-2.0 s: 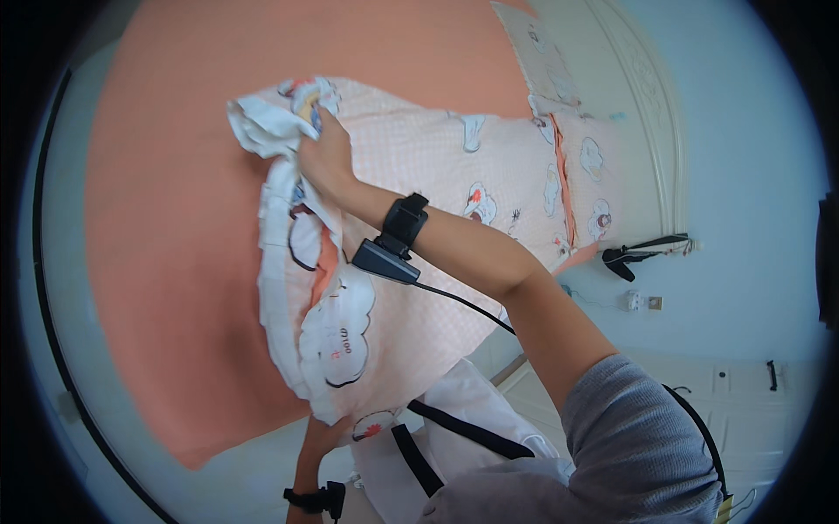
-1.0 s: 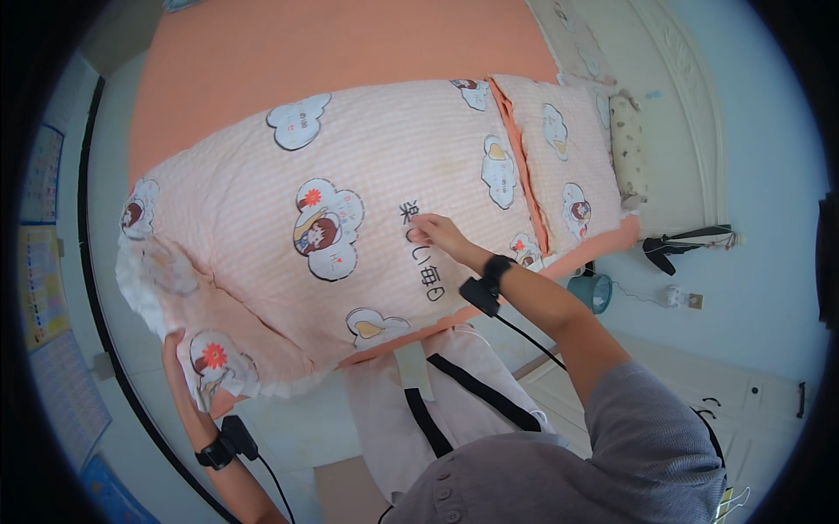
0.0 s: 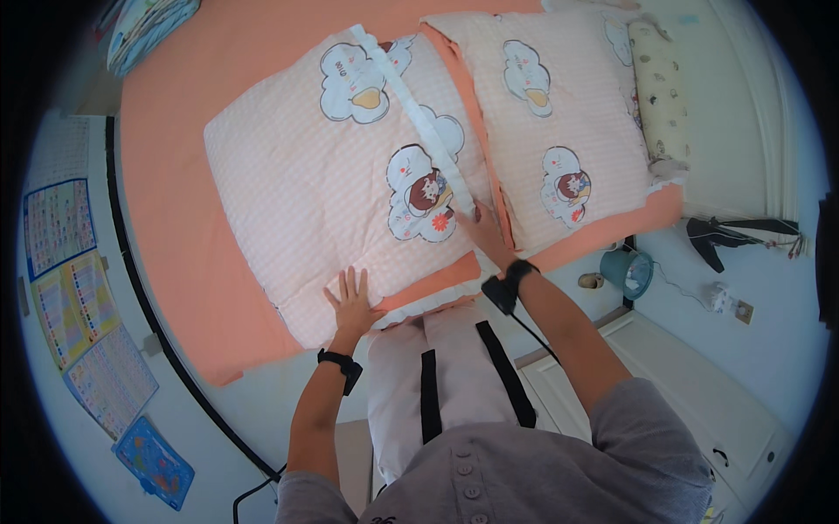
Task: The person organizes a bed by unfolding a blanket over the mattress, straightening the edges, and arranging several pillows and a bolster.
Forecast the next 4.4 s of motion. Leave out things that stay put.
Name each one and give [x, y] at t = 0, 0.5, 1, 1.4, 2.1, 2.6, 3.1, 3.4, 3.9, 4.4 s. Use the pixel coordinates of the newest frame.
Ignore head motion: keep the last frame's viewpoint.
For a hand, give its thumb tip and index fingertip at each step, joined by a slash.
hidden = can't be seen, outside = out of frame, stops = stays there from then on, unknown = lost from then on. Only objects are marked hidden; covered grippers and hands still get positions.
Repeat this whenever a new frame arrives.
pink cartoon-print blanket: [413, 164] [414, 182] [406, 190] [418, 172] [405, 158] [409, 140] [420, 146] [425, 157] [441, 167] [478, 157]
left hand: [386, 311]/[366, 271] [345, 309]/[339, 283] [303, 331]/[303, 322] [324, 345]/[320, 336] [462, 238]/[463, 202] [428, 243]/[430, 233] [452, 224]/[458, 195] [423, 266]/[419, 234] [477, 241]/[472, 238] [507, 223]/[498, 229]
right hand: [461, 218]/[469, 206] [473, 226]/[485, 214] [484, 245]/[491, 234] [486, 290]/[494, 282] [418, 98]/[426, 95] [370, 73]/[377, 81] [432, 81]/[438, 61] [448, 249]/[447, 224] [523, 229]/[533, 205] [588, 181]/[579, 184]

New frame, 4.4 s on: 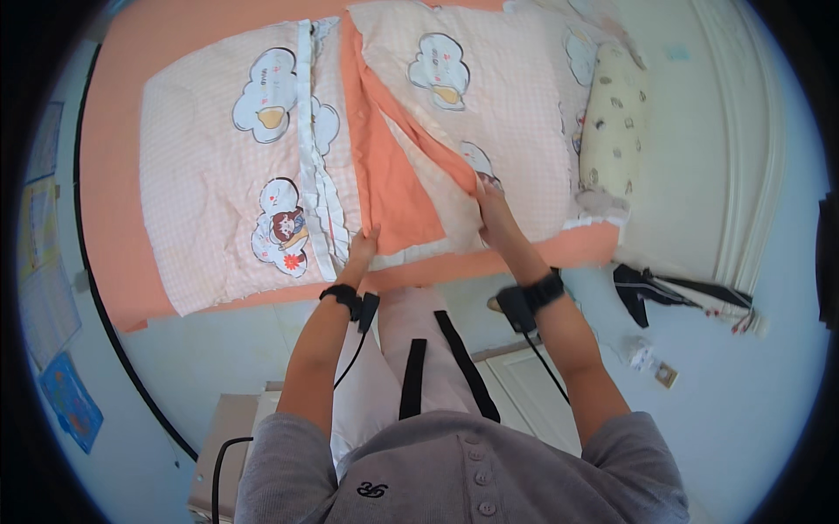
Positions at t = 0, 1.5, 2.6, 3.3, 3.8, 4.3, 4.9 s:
pink cartoon-print blanket: [354, 151] [323, 152] [362, 161] [375, 141] [355, 154] [187, 235] [177, 225]
left hand: [382, 226]/[375, 231] [455, 242]/[453, 211] [384, 249]/[377, 250] [405, 251]/[387, 235] [340, 250]/[325, 242] [318, 261]/[327, 253] [173, 300]/[178, 284]
right hand: [465, 195]/[455, 197] [393, 15]/[409, 12] [511, 198]/[518, 176] [554, 206]/[562, 197] [558, 180]/[553, 173] [208, 214]/[216, 194] [208, 272]/[204, 254]

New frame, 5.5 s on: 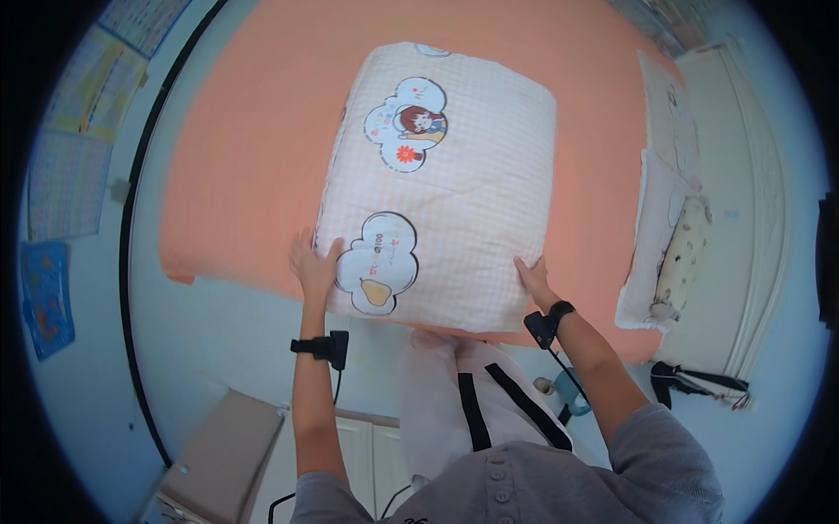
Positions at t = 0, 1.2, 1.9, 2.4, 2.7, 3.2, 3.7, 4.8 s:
pink cartoon-print blanket: [439, 190] [431, 141] [314, 133] [300, 128] [285, 97] [321, 125] [356, 122] [361, 123]
left hand: [340, 245]/[309, 229] [396, 230]/[382, 211] [309, 266]/[290, 265] [252, 239]/[274, 234] [226, 243]/[235, 237] [332, 273]/[336, 279] [341, 250]/[359, 252] [660, 329]/[666, 335]
right hand: [518, 260]/[537, 254] [504, 44]/[507, 49] [426, 79]/[450, 79] [385, 57]/[374, 65] outside/[373, 4] [404, 228]/[403, 237] [440, 268]/[439, 271] [659, 331]/[653, 330]

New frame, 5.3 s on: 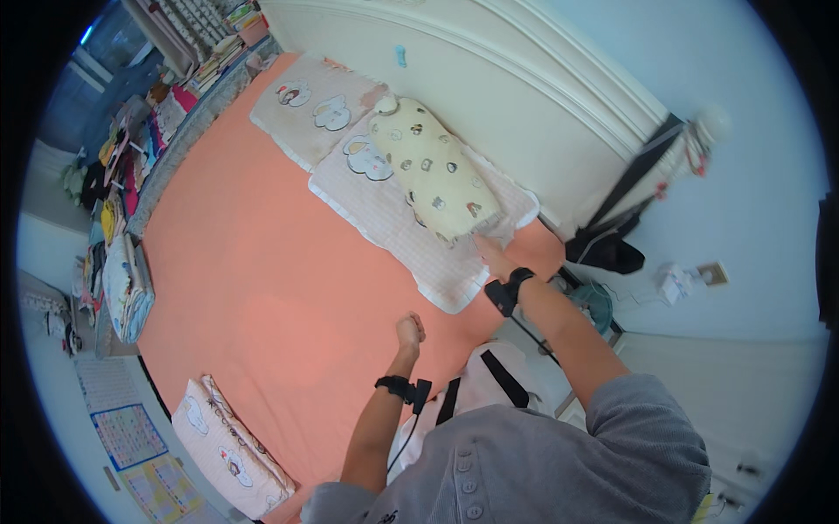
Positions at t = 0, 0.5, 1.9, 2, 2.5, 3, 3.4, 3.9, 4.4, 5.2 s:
cream patterned bolster: [433, 170] [409, 168] [329, 331] [330, 330] [255, 370] [255, 370] [255, 370] [255, 370] [255, 370] hidden
pink pillow with white ruffle and orange back: [406, 216] [406, 216] [417, 209] [418, 201] [361, 206] [366, 311] [362, 315] [364, 339] [368, 344] [336, 336]
left hand: [415, 321]/[417, 321] [389, 317]/[400, 324] [352, 357]/[347, 363] [349, 360]/[345, 366] [350, 376]/[353, 379] [318, 384]/[333, 374] [337, 363]/[331, 355] [351, 420]/[346, 408] [359, 420]/[350, 416] [300, 353]/[294, 347]
right hand: [479, 238]/[479, 238] [422, 214]/[428, 204] [484, 236]/[486, 244] [478, 230]/[479, 239] [355, 251]/[357, 246] [426, 372]/[426, 370] [369, 319]/[371, 315] [298, 325]/[295, 303] [328, 340]/[330, 338] [355, 386]/[357, 384]

